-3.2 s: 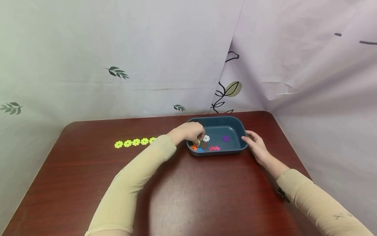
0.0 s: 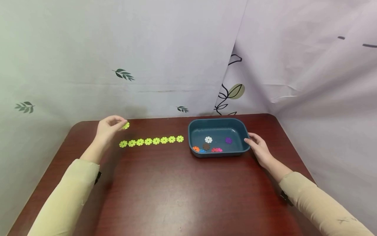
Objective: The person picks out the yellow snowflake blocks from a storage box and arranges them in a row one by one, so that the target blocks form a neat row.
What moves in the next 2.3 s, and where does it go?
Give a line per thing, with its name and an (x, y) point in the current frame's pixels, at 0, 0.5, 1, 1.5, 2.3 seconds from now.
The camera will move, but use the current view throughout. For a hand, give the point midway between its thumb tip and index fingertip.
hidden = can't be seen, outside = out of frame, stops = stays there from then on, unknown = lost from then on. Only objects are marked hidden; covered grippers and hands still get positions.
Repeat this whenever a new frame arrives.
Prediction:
yellow snowflake block: (125, 125) (116, 133) (115, 143) stops
left hand: (122, 121) (111, 130) (111, 141) stops

